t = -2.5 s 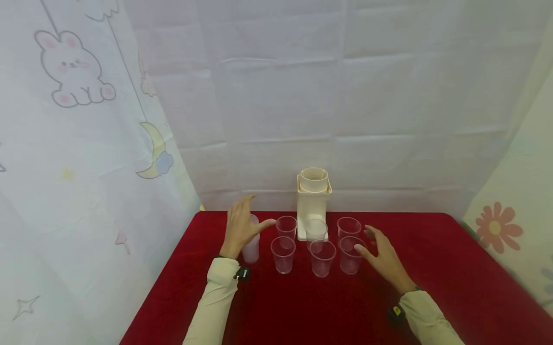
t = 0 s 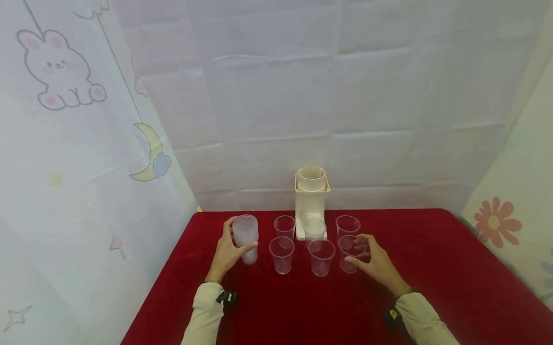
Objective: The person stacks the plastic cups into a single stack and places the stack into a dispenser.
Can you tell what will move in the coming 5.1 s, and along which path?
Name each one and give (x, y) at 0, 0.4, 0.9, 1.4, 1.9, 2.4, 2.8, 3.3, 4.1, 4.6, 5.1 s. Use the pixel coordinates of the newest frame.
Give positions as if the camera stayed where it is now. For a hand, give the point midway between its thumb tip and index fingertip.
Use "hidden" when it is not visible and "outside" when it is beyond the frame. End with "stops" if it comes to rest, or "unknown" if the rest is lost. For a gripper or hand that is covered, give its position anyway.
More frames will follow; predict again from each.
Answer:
stack of translucent plastic cups: (246, 238) (248, 238) (249, 237) (250, 235) (252, 235) (253, 234) (253, 233) (256, 233) stops
clear plastic cup: (349, 254) (351, 252) (354, 246) (356, 241) (359, 235) (358, 231) (357, 229) (355, 227) (350, 222) (346, 219) (343, 216)
left hand: (252, 232) (254, 231) (256, 230) (257, 229) (260, 229) (260, 228) (262, 228) (264, 228) stops
right hand: (359, 249) (361, 249) (366, 242) (370, 238) (372, 232) (371, 229) (372, 228) (371, 224) (366, 220) (361, 216) (356, 215)

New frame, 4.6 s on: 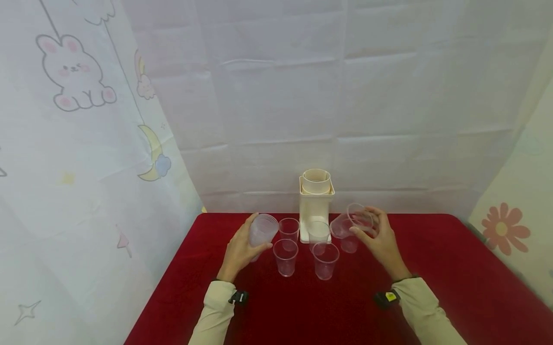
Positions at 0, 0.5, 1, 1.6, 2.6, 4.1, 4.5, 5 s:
clear plastic cup: (350, 221) (347, 219) (342, 217) (336, 216) (325, 216) (312, 215) (307, 215) (299, 216)
right hand: (365, 219) (361, 217) (356, 217) (350, 216) (337, 215) (325, 214) (320, 213) (312, 215)

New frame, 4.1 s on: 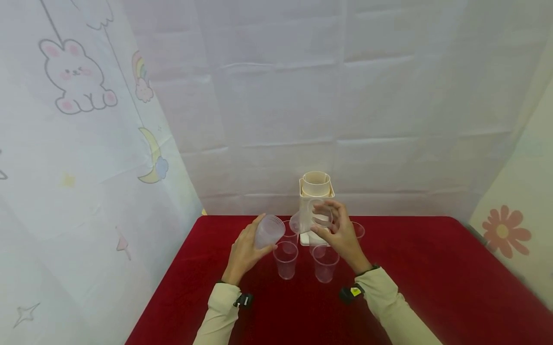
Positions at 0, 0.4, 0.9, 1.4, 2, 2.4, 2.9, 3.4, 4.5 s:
clear plastic cup: (311, 217) (306, 217) (299, 218) (292, 218) (285, 219) (285, 221) (282, 223) (280, 225) (271, 228)
right hand: (325, 216) (319, 215) (312, 217) (303, 217) (296, 219) (296, 220) (294, 222) (293, 223) (286, 229)

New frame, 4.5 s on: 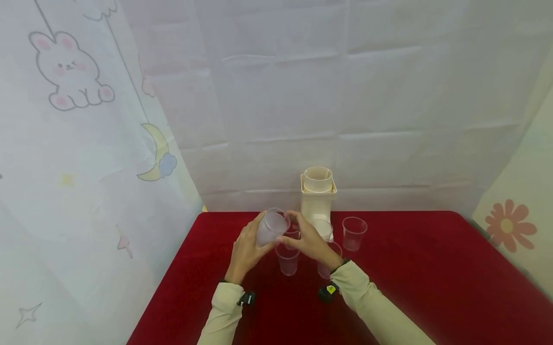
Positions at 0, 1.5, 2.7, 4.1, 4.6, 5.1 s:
right hand: (288, 227) (333, 231) (341, 253) (334, 253) (336, 252) (338, 249)

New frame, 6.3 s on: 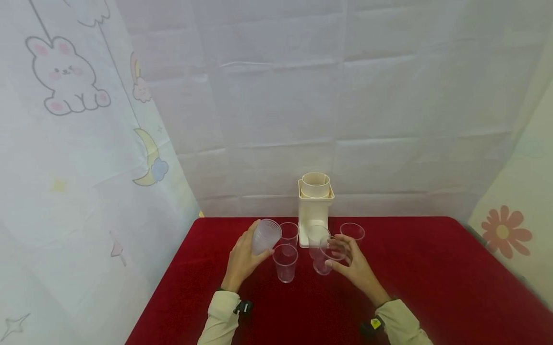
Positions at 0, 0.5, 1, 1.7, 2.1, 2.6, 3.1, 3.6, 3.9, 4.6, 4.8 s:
clear plastic cup: (328, 255) (329, 253) (328, 250) (329, 245) (329, 243) (330, 240) (329, 237) (327, 236) (326, 234) (320, 231) (321, 230)
right hand: (338, 250) (340, 249) (339, 247) (340, 241) (341, 239) (339, 236) (340, 234) (338, 233) (337, 231) (333, 228) (332, 227)

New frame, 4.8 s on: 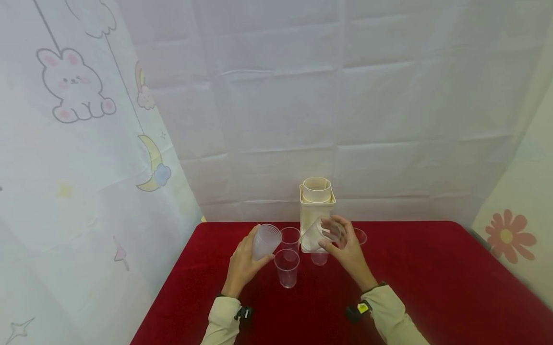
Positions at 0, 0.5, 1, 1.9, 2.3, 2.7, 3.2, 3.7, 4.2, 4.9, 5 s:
clear plastic cup: (321, 234) (317, 232) (310, 229) (304, 226) (300, 225) (295, 223) (288, 223) (282, 226) (280, 225) stops
right hand: (333, 231) (327, 227) (321, 225) (315, 223) (311, 222) (305, 220) (297, 220) (292, 223) (289, 222) stops

